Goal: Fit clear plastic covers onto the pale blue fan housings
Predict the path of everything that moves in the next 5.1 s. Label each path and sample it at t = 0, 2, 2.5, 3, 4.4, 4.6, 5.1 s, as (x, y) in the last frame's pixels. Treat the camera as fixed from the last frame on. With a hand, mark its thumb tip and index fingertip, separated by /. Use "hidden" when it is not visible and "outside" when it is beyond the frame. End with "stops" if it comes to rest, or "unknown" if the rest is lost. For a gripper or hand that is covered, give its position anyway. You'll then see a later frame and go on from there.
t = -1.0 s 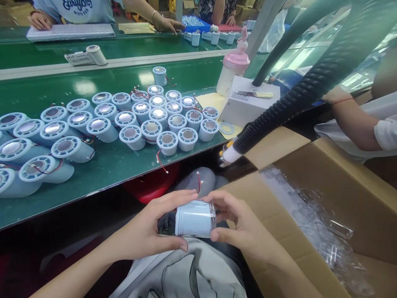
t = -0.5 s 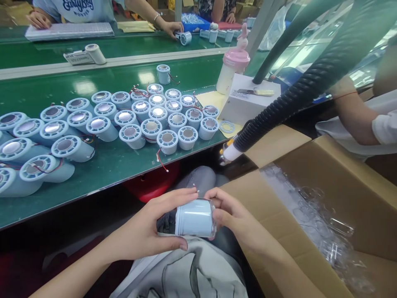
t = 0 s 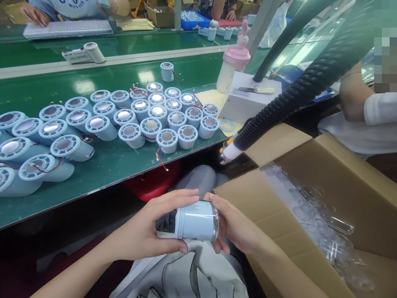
pale blue fan housing: (195, 221) hidden (122, 64) stops
clear plastic cover: (205, 222) hidden (124, 68) stops
pale blue fan housing: (131, 135) (131, 135) (126, 134) (112, 178) (190, 208) (190, 210) (190, 211)
right hand: (209, 193)/(202, 211) (293, 184)/(290, 181) unknown

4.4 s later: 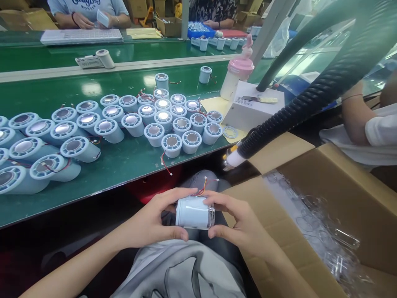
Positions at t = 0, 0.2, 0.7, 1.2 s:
right hand: (206, 232)/(203, 203) (207, 229)/(203, 202) (210, 215)/(204, 201) (209, 195)/(206, 211)

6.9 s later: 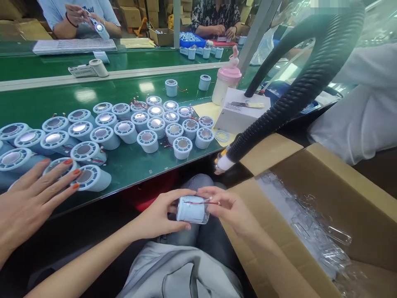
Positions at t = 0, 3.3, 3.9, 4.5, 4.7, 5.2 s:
pale blue fan housing: hidden hidden (136, 222) (185, 214) (191, 221) (194, 222)

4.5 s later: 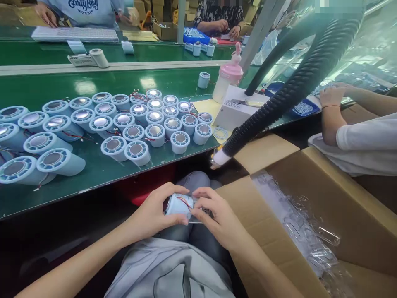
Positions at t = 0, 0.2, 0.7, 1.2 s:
pale blue fan housing: (179, 207) (185, 213) (187, 214) (189, 218)
clear plastic cover: (196, 209) (194, 214) (195, 215) (198, 218)
left hand: (190, 220)/(190, 196) (186, 235)/(194, 199) (186, 236)/(192, 194) (184, 243)/(194, 197)
right hand: (193, 211)/(194, 219) (196, 205)/(204, 217) (200, 230)/(195, 208) (201, 237)/(199, 205)

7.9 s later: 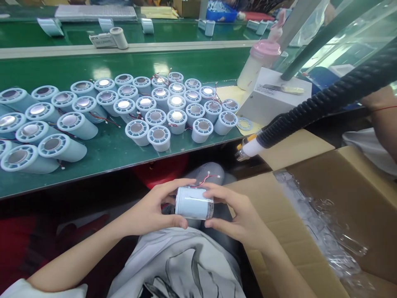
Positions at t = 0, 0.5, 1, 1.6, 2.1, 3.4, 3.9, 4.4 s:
pale blue fan housing: (192, 204) (195, 205) (196, 207) (223, 168) (225, 159) hidden hidden (213, 196)
clear plastic cover: (201, 204) (204, 206) (205, 209) (227, 174) (228, 164) hidden hidden hidden
clear plastic cover: hidden hidden hidden hidden hidden hidden (345, 230) (343, 211)
left hand: (190, 228)/(196, 183) (188, 228)/(199, 184) (186, 228)/(200, 186) (227, 167)/(225, 150) (235, 153)/(233, 144) unknown
right hand: (205, 222)/(202, 196) (209, 218)/(206, 191) (212, 201)/(206, 193) (235, 165)/(224, 168) (233, 156)/(221, 159) unknown

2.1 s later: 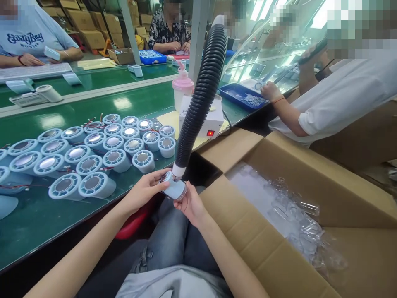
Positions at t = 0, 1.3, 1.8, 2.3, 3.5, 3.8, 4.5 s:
pale blue fan housing: (174, 186) hidden hidden (172, 229) (160, 234) (165, 237) (165, 249)
clear plastic cover: hidden hidden (295, 207) (280, 194) (169, 235) (172, 237) (174, 248)

